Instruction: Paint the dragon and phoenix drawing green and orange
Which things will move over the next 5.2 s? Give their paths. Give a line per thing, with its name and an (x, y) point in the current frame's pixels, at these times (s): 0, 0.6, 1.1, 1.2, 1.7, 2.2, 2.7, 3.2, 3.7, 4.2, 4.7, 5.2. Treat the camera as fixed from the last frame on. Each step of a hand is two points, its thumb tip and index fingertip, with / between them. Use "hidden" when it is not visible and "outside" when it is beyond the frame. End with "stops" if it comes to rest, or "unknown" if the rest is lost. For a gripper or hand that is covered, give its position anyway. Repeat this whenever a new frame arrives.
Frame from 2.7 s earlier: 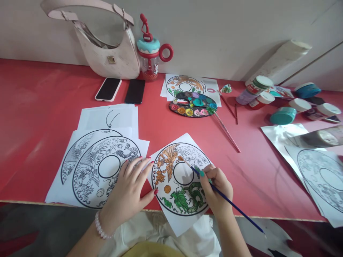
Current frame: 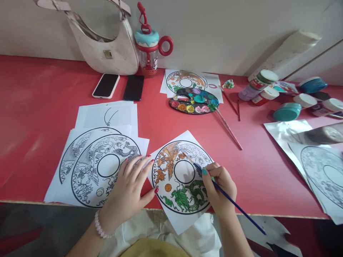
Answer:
blue-handled paintbrush: (224, 193) (219, 189) (225, 184) (227, 182) (220, 145) (202, 160) (192, 159) (191, 157) (191, 157) (193, 156) (195, 155) (197, 154)
partly painted dragon and phoenix sheet: (183, 177) (183, 177) (183, 177) (184, 177) (187, 159) stops
left hand: (154, 185)/(155, 162) (153, 184)/(155, 162) (143, 186)/(150, 168) (139, 186)/(148, 169) (154, 164)/(165, 151) (154, 154)/(164, 147) (154, 153)/(164, 147) (154, 152)/(163, 147) (154, 153)/(164, 147) (153, 153)/(164, 147) (156, 152)/(164, 145) (156, 151)/(164, 145)
right hand: (204, 171)/(211, 181) (200, 170)/(206, 176) (207, 166)/(202, 162) (209, 163)/(203, 160) (202, 139)/(199, 139) (190, 154)/(192, 153) (187, 156)/(187, 155) (188, 155)/(187, 154) (187, 155)/(186, 154) (189, 153)/(189, 153) (190, 151)/(190, 151) (191, 152)/(193, 151)

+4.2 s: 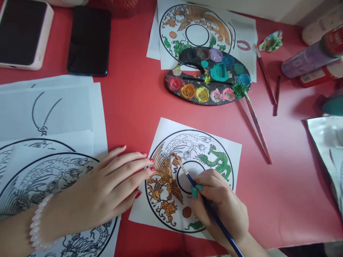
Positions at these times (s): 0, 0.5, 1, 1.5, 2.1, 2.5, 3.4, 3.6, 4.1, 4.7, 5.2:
blue-handled paintbrush: (208, 207) (213, 206) (216, 205) (212, 204) (208, 205) (204, 205) (203, 211) (216, 209) (245, 232) (232, 240) (235, 237)
right hand: (197, 188)/(201, 201) (199, 186)/(204, 200) (202, 187)/(210, 200) (199, 185)/(206, 200) (196, 186)/(200, 199) (192, 188)/(194, 199) (191, 188)/(190, 198) (195, 181)/(198, 188) (203, 180)/(210, 190) (195, 187)/(200, 199) (198, 182)/(204, 196)

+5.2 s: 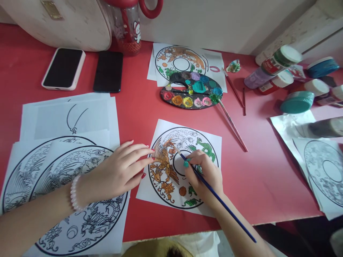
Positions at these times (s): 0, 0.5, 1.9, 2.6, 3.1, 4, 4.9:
blue-handled paintbrush: (214, 193) (217, 194) (216, 197) (209, 191) (207, 189) (211, 188) (201, 184)

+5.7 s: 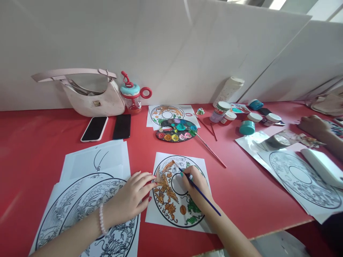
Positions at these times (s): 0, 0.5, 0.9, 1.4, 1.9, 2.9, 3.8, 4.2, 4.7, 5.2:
blue-handled paintbrush: (197, 188) (196, 187) (196, 186) (210, 184) (202, 187) (202, 188) (201, 188) (201, 188) (202, 191) (203, 194)
partly painted dragon and phoenix sheet: (180, 191) (180, 191) (180, 191) (182, 197) (180, 201) stops
right hand: (184, 174)/(185, 177) (181, 175)/(183, 178) (181, 176)/(183, 179) (186, 175)/(187, 181) (180, 178)/(186, 184) stops

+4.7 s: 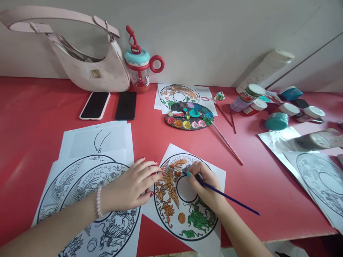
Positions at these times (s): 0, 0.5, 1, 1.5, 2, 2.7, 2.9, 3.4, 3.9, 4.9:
blue-handled paintbrush: (217, 191) (218, 194) (219, 193) (218, 192) (220, 193) (218, 199) (221, 197) (229, 191) (207, 132) (210, 124)
left hand: (149, 189)/(163, 177) (149, 189)/(164, 176) (150, 190)/(164, 177) (150, 189)/(164, 177) (150, 189)/(164, 177) (150, 189)/(164, 177) (150, 189)/(164, 177) (152, 190)/(164, 176) (150, 183)/(162, 172) (149, 184)/(161, 170)
right hand: (190, 172)/(196, 179) (191, 173)/(197, 180) (191, 174)/(197, 181) (192, 172)/(197, 178) (195, 168)/(201, 176) (194, 172)/(200, 181) (197, 170)/(203, 179) (200, 166)/(206, 174) (191, 126)/(194, 128) (193, 123)/(197, 125)

